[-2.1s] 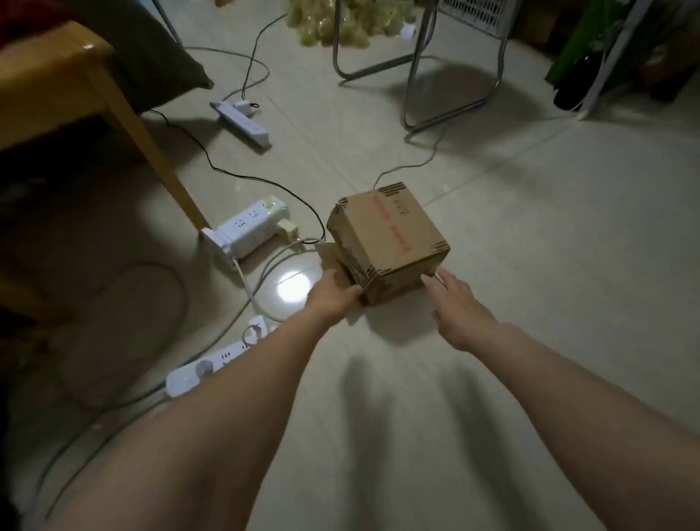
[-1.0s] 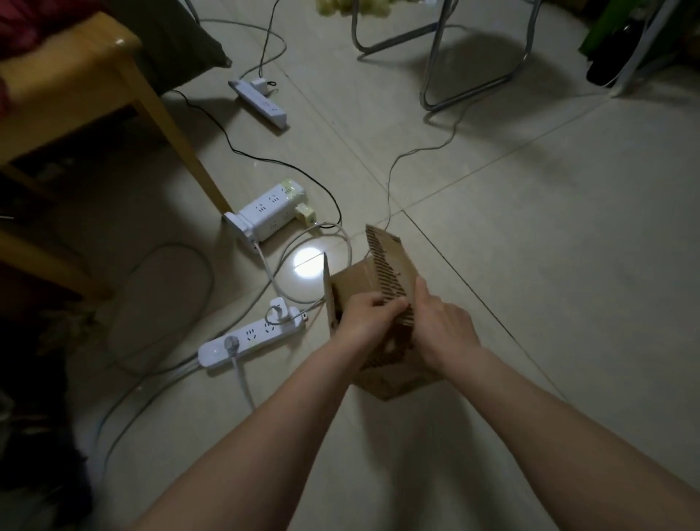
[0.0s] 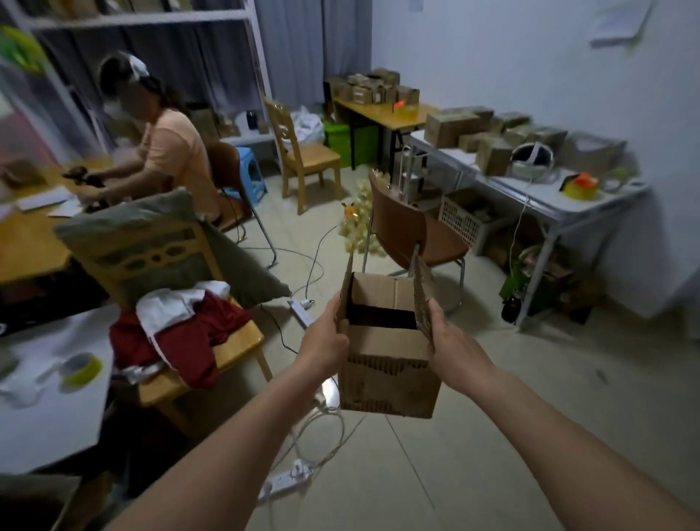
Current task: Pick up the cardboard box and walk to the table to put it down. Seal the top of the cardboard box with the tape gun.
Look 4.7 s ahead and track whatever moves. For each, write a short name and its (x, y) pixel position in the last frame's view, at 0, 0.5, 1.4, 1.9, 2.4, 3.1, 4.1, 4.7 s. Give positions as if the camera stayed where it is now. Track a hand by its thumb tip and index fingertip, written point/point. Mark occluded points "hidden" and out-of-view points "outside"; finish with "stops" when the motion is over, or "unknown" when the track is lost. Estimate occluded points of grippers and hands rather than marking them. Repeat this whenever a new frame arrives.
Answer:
cardboard box with torn flaps: (387, 345) (349, 230) (356, 140) (331, 118) (311, 99) (318, 78) (346, 76) (372, 76)
left hand: (345, 322)/(349, 288) (319, 217)/(319, 199) (337, 139)/(337, 126) (317, 118)/(319, 114) (308, 102)/(300, 98) (315, 86)/(310, 82) (343, 84)/(344, 81) (368, 84)/(368, 81)
right hand: (431, 347)/(431, 292) (388, 238)/(386, 188) (379, 151)/(367, 123) (351, 124)/(337, 103) (324, 103)/(316, 90) (325, 85)/(327, 82) (354, 84)/(359, 81) (379, 86)/(383, 83)

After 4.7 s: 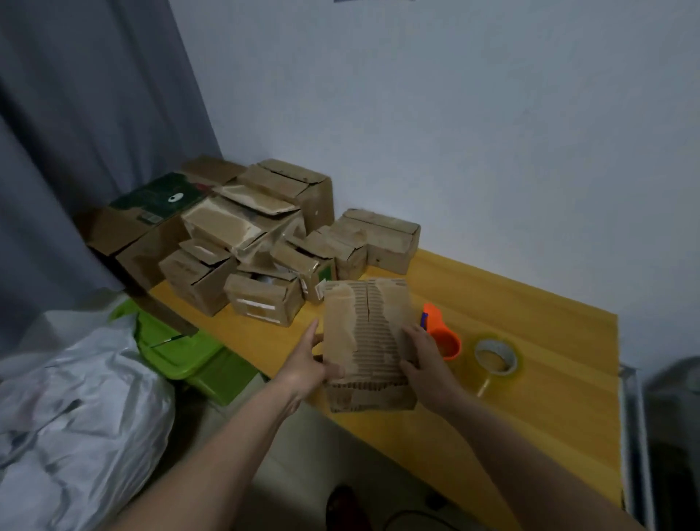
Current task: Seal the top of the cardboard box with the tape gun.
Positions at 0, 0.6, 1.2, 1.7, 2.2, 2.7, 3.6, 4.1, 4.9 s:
cardboard box with torn flaps: (369, 344) (368, 301) (367, 311) (370, 308) (370, 302) stops
orange and blue tape gun: (440, 334) (440, 334) (440, 334) (439, 321) (445, 340) (457, 305) (419, 284) (403, 287) (406, 297)
nearly empty tape roll: hidden hidden hidden hidden hidden hidden (407, 295) (386, 297) (399, 305)
left hand: (347, 370)/(317, 318) (351, 308)/(355, 269) (362, 321)/(358, 277) (364, 347)/(375, 297) (356, 336)/(366, 303) (362, 332)/(379, 295) (379, 237)/(385, 248) (370, 235)/(374, 250) (339, 257)/(341, 258)
right hand: (402, 360)/(403, 325) (401, 317)/(402, 290) (397, 314)/(424, 298) (430, 310)/(438, 308) (418, 340)/(429, 345) (458, 308)/(454, 310) (408, 250)/(418, 275) (377, 259)/(385, 274) (378, 269)/(391, 281)

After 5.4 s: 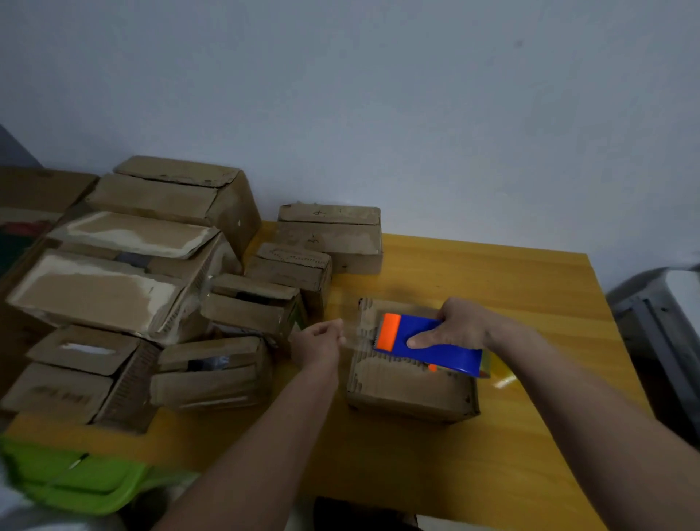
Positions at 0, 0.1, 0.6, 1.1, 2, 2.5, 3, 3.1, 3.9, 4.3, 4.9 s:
cardboard box with torn flaps: (410, 372) (410, 372) (410, 372) (419, 368) (423, 361) (429, 358) (434, 353) (428, 339) (415, 327) (425, 321) (424, 332)
orange and blue tape gun: (429, 343) (428, 342) (426, 343) (430, 341) (476, 349) (481, 349) (524, 357) (511, 356) (524, 372) (517, 377) (551, 393)
left hand: (336, 323)/(337, 322) (337, 327)/(337, 325) (345, 337)/(349, 335) (375, 356)/(362, 320) (393, 401)/(371, 316) (430, 412)/(407, 315) (419, 404)/(417, 320) (405, 380)/(411, 311) (452, 390)/(441, 313) (451, 385)/(460, 322) (439, 394)/(458, 321)
right hand: (404, 341)/(431, 341) (403, 340)/(431, 342) (399, 342)/(428, 340) (403, 338)/(427, 336) (447, 335)/(475, 340) (454, 338)/(477, 341) (499, 342)/(524, 358) (489, 339)/(512, 358) (517, 361)/(511, 371) (507, 367)/(507, 374) (535, 379)/(536, 392)

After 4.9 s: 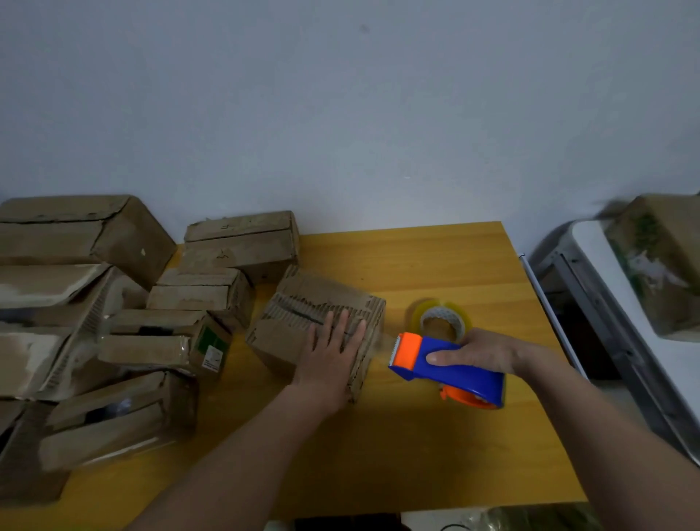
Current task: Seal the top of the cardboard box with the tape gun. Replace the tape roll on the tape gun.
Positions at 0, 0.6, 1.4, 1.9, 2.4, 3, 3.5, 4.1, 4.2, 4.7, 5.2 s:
cardboard box with torn flaps: (317, 334) (311, 338) (311, 346) (307, 345) (315, 341) (315, 343) (313, 342) (326, 348) (326, 345) (335, 342) (344, 332)
orange and blue tape gun: (447, 369) (434, 349) (446, 391) (449, 395) (449, 395) (449, 395) (449, 395) (449, 395) (449, 395) (449, 395) (449, 389)
left hand: (354, 391)/(359, 314) (367, 388)/(372, 320) (376, 385)/(352, 310) (363, 393)/(339, 319) (357, 407)/(348, 331) (259, 350)/(253, 326) (258, 349)/(272, 349) (276, 310)/(281, 326) (281, 302)/(284, 303) (346, 412)/(346, 332) (355, 403)/(362, 375)
right hand: (421, 361)/(439, 370) (419, 348)/(428, 335) (460, 390)/(467, 396) (351, 338)/(357, 308) (353, 336)/(354, 345) (269, 363)/(301, 331) (301, 351)/(325, 312) (335, 354)/(379, 317) (340, 348)/(390, 308) (356, 356)/(399, 341) (425, 382)/(448, 384)

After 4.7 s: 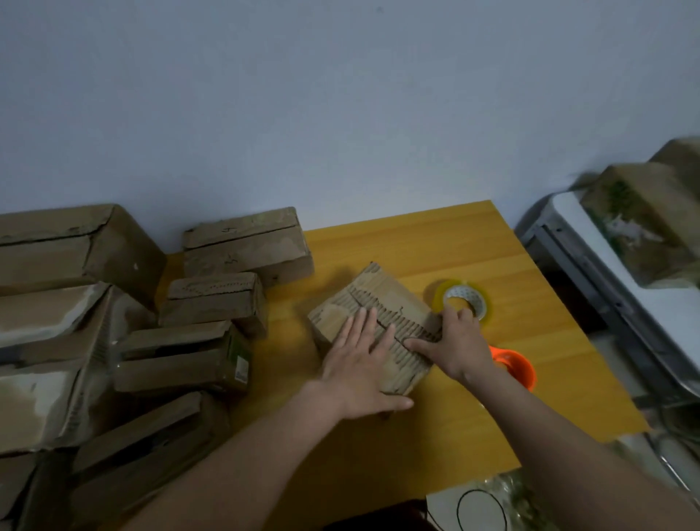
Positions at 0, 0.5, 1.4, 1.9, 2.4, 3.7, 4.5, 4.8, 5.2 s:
cardboard box with torn flaps: (375, 332) (382, 321) (378, 310) stops
orange and blue tape gun: (510, 369) (495, 359) (509, 366) (539, 392) (572, 385) (502, 320) (533, 307) (554, 305) (557, 305)
full yellowish tape roll: (462, 302) (462, 302) (462, 302) (483, 338) (464, 294) (477, 283) stops
nearly empty tape roll: hidden hidden hidden hidden hidden hidden (503, 340) (516, 335) (509, 333)
left hand: (411, 397)/(392, 318) (415, 387)/(416, 358) (431, 361)/(423, 324) (477, 339)/(471, 334) (481, 322)/(471, 312) (448, 295)/(461, 305) (499, 332)/(500, 318) (523, 333)/(506, 316) (541, 307)/(514, 306)
right hand: (405, 341)/(440, 321) (470, 356)/(488, 355) (523, 370)/(517, 376) (558, 397)/(545, 394) (583, 392)/(578, 395) (524, 331)/(524, 325) (551, 321)/(535, 311) (572, 323)/(555, 322) (565, 329)/(552, 317)

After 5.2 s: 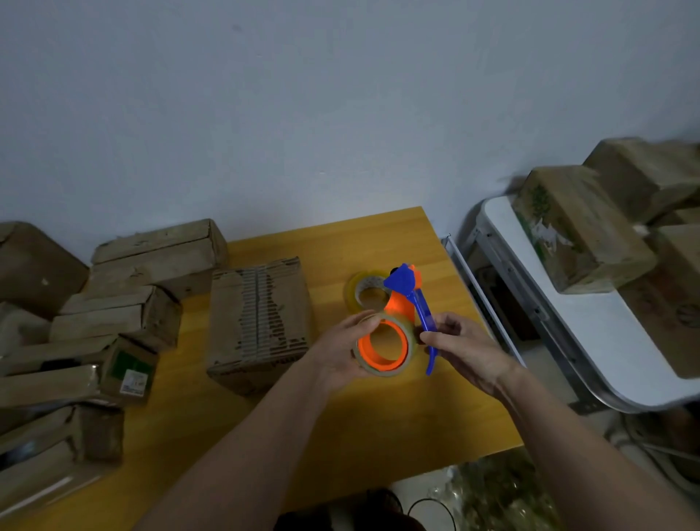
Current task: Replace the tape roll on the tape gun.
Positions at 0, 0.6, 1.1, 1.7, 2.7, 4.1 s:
orange and blue tape gun: (407, 317) (410, 320) (445, 306) (452, 300) (417, 247) (340, 262)
full yellowish tape roll: (370, 292) (370, 292) (370, 292) (373, 295) (309, 261) (256, 258)
nearly empty tape roll: (384, 345) (376, 346) (389, 363) (423, 363) stops
left hand: (389, 321)/(385, 318) (371, 324)/(373, 317) (385, 362)/(370, 349) (376, 322)/(379, 307) (265, 250)/(302, 250) (250, 238)/(267, 245)
right hand: (418, 342)/(416, 329) (413, 340)/(419, 326) (434, 322)/(458, 309) (440, 314)/(465, 302) (406, 267)/(431, 257) (327, 280)/(362, 270)

